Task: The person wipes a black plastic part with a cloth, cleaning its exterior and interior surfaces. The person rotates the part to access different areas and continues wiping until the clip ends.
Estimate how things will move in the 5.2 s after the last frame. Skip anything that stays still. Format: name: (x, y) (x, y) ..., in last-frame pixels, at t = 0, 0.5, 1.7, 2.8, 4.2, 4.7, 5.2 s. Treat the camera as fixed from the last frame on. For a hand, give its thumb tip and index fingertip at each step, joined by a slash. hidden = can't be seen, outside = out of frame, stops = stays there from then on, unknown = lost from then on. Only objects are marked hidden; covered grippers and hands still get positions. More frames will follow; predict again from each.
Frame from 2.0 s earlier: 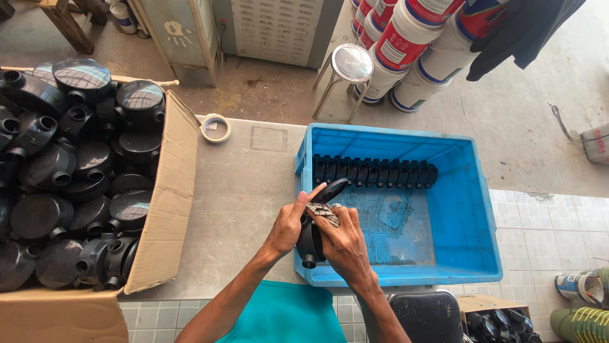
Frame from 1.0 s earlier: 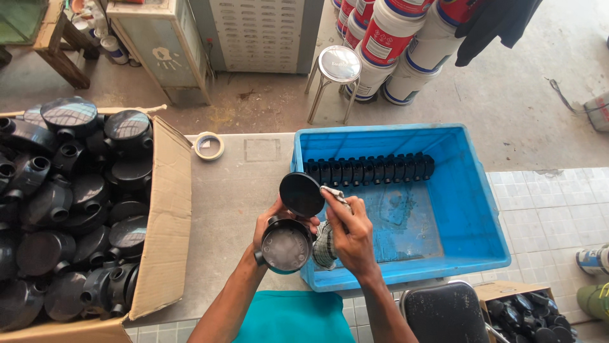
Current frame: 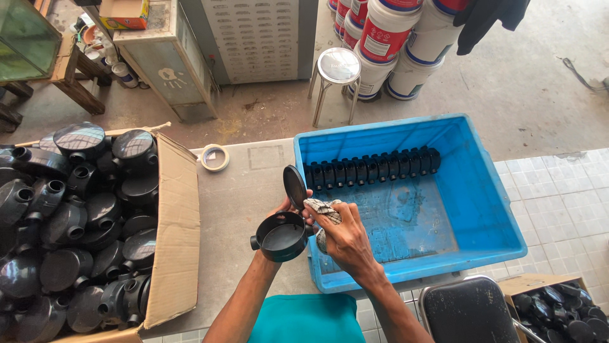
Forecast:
round black plastic junction box with lid: (284, 234) (287, 234) (293, 238) (316, 239) (307, 220) (315, 212) (309, 212)
gray checkered cloth: (324, 217) (326, 217) (332, 224) (318, 206) (331, 258) (333, 253) (335, 240)
left hand: (290, 201)/(312, 196) (293, 200)/(313, 205) (293, 201)/(320, 208) (302, 204)/(326, 210) (275, 189)/(312, 183) (277, 195)/(321, 187) (274, 193)/(313, 184)
right hand: (329, 225)/(310, 215) (330, 226)/(312, 213) (335, 224)/(323, 206) (325, 222)/(309, 218) (338, 232)/(339, 223) (342, 219)/(346, 212) (331, 224)/(334, 218)

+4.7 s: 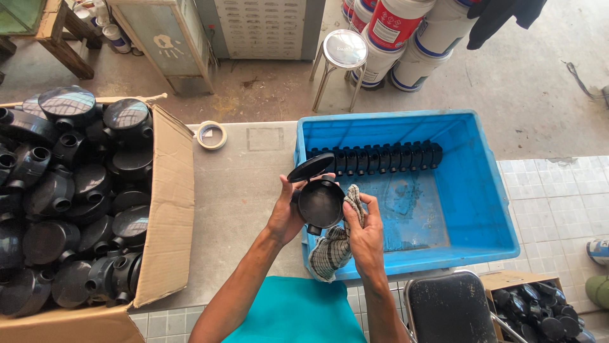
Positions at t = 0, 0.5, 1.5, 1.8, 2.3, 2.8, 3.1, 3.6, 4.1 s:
round black plastic junction box with lid: (320, 200) (313, 199) (301, 193) (307, 190) (307, 198) (308, 201) (303, 198) (311, 203) (307, 204)
gray checkered cloth: (335, 243) (338, 230) (318, 236) (325, 238) (327, 231) (329, 243) (326, 235) (329, 252) (328, 251)
left hand: (281, 179)/(327, 174) (278, 177)/(318, 170) (264, 168)/(311, 165) (263, 171)/(308, 164) (268, 174)/(313, 168) (288, 193)/(317, 172) (273, 178)/(318, 176) (285, 195)/(324, 183) (261, 177)/(315, 188)
right hand: (346, 208)/(351, 202) (335, 213)/(340, 208) (323, 221)/(322, 210) (335, 213)/(335, 201) (334, 220)/(331, 204) (334, 215)/(327, 203) (321, 224)/(321, 213) (327, 224)/(329, 213) (316, 231)/(322, 219)

